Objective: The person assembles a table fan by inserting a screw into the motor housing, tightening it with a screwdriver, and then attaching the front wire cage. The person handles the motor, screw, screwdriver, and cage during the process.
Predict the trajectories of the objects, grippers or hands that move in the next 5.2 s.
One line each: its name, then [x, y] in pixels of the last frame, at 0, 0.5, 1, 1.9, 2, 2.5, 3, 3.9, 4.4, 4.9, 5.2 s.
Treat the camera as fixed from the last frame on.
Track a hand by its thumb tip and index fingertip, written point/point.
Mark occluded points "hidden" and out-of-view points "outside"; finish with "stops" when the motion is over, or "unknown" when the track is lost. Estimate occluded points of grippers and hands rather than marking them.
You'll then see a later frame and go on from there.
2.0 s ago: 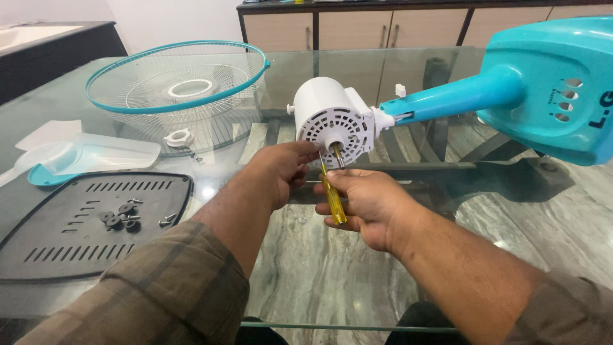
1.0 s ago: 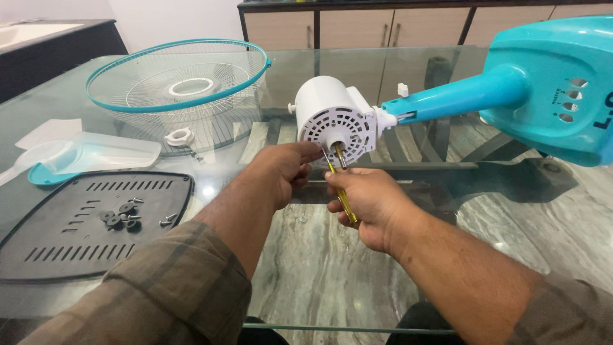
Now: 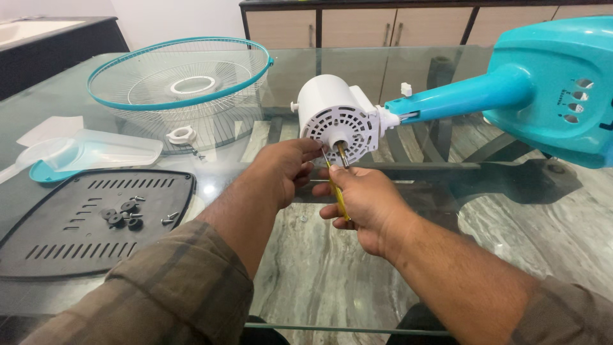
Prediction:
yellow screwdriver: [338, 193] [335, 194] [336, 192] [341, 193] [337, 193] [337, 193] [348, 196] [361, 172] [361, 167] [361, 161] [361, 174]
left hand: [315, 140]/[324, 148] [318, 141]/[316, 150] [318, 142]/[323, 147] [317, 142]/[322, 152] [318, 142]/[322, 150] [315, 140]/[320, 150] [320, 146]/[293, 136] [325, 145]/[309, 136] [323, 143]/[308, 136] [323, 145]/[307, 135] [321, 152]/[287, 125]
right hand: [335, 166]/[319, 179] [325, 174]/[322, 181] [334, 167]/[321, 181] [331, 169]/[328, 178] [330, 169]/[327, 178] [328, 166]/[326, 176] [342, 183]/[334, 195] [339, 146]/[338, 156] [340, 149]/[337, 160] [343, 147]/[338, 163] [351, 152]/[347, 162]

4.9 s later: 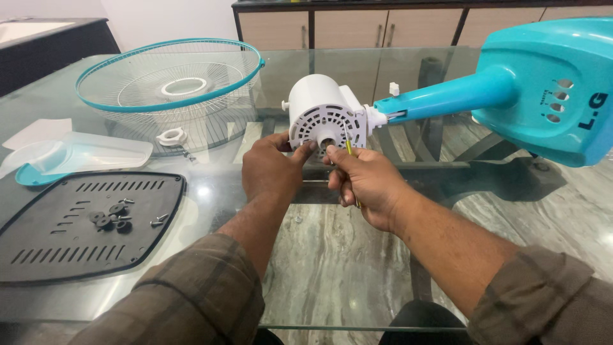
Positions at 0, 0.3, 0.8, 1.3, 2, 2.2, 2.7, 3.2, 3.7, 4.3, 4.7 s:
yellow screwdriver: [351, 163] [351, 175] [314, 187] [323, 188] [318, 189] [318, 185] [314, 182] [314, 181] [314, 180] [318, 176] [314, 174]
left hand: [314, 146]/[298, 137] [312, 154]/[278, 127] [284, 178]/[279, 144] [317, 187]/[316, 162] [311, 187]/[288, 178] [322, 200]/[306, 186] [325, 194]/[300, 185] [316, 194]/[305, 181] [331, 191]/[297, 180] [319, 184]/[317, 174] [330, 189]/[294, 175]
right hand: [333, 148]/[328, 164] [341, 154]/[337, 164] [308, 183]/[306, 185] [321, 170]/[314, 179] [322, 169]/[309, 179] [326, 167]/[311, 176] [312, 170]/[307, 179] [316, 165]/[301, 181] [318, 162]/[306, 176] [326, 162]/[310, 174] [318, 162]/[308, 172]

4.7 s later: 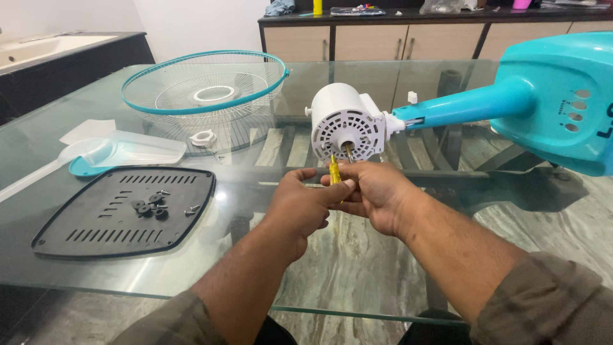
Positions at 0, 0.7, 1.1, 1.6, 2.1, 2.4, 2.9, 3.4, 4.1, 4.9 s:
left hand: [349, 186]/[315, 174] [348, 188]/[330, 171] [356, 192]/[313, 171] [337, 192]/[311, 171] [339, 189]/[307, 176] [332, 191]/[307, 174] [344, 188]/[309, 176] [341, 189]/[313, 177] [325, 176]/[326, 182] [333, 182]/[298, 178]
right hand: [338, 162]/[328, 170] [339, 160]/[324, 168] [327, 168]/[326, 175] [334, 164]/[323, 173] [333, 169]/[324, 176] [338, 167]/[322, 178] [327, 167]/[328, 178] [337, 165]/[324, 178] [334, 166]/[324, 179] [327, 165]/[324, 182]

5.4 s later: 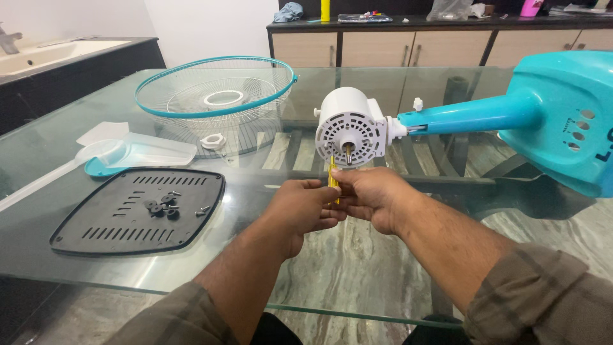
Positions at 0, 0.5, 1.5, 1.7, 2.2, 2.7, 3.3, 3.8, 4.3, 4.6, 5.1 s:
yellow screwdriver: [332, 177] [333, 175] [325, 177] [329, 176] [327, 180] [326, 179] [326, 178] [326, 175] [324, 172] [328, 175] [319, 169]
left hand: [335, 190]/[328, 188] [337, 186]/[343, 194] [317, 179]/[332, 185] [323, 179]/[331, 189] [321, 186]/[331, 194] [320, 187]/[328, 195] [329, 185]/[329, 194] [336, 182]/[332, 192] [322, 186]/[329, 181] [339, 192]/[329, 182] [321, 182]/[327, 184]
right hand: [335, 170]/[331, 181] [351, 155]/[342, 175] [349, 159]/[348, 176] stops

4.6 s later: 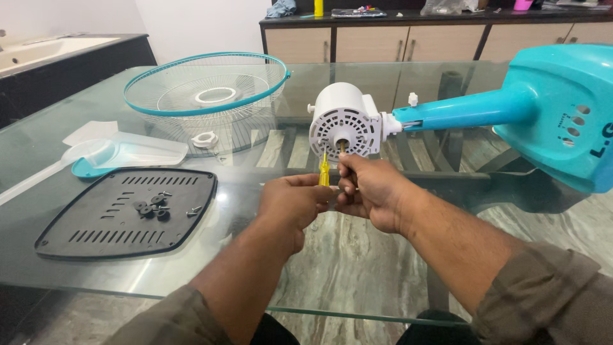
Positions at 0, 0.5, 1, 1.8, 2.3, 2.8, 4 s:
yellow screwdriver: [324, 172] [315, 166] [290, 164] [189, 173] [110, 210] [124, 200] [124, 200]
left hand: [334, 190]/[324, 180] [316, 180]/[322, 182] [305, 186]/[294, 167] [189, 184]/[180, 170] [96, 235]/[87, 215] [140, 204]/[106, 182] [387, 208]/[373, 187]
right hand: [343, 157]/[344, 176] [342, 156]/[342, 176] [353, 156]/[349, 174] [313, 239]/[319, 210] [311, 238]/[318, 211] [312, 238]/[318, 211] [410, 218]/[427, 190]

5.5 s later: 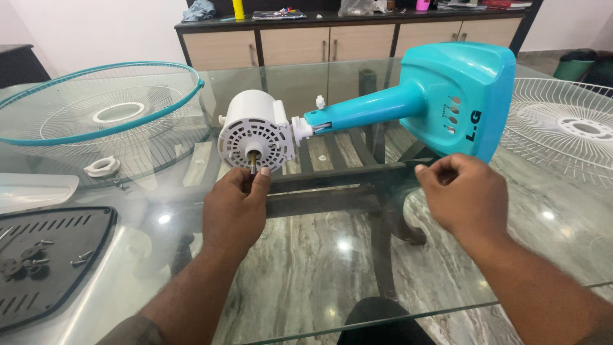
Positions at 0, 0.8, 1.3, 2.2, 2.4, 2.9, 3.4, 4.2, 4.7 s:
left hand: [264, 171]/[257, 184] [266, 172]/[259, 184] [264, 173]/[260, 187] [260, 170]/[263, 187] [258, 169]/[263, 187] [263, 176]/[255, 179] [248, 192]/[219, 173] [212, 243]/[196, 238] [214, 246]/[199, 240]
right hand: [417, 172]/[430, 180] [517, 157]/[569, 128] [516, 174]/[547, 157] [443, 156]/[491, 148] [439, 156]/[490, 148] [431, 160]/[493, 131] [401, 175]/[418, 140] [343, 219]/[353, 209] [257, 218]/[266, 210]

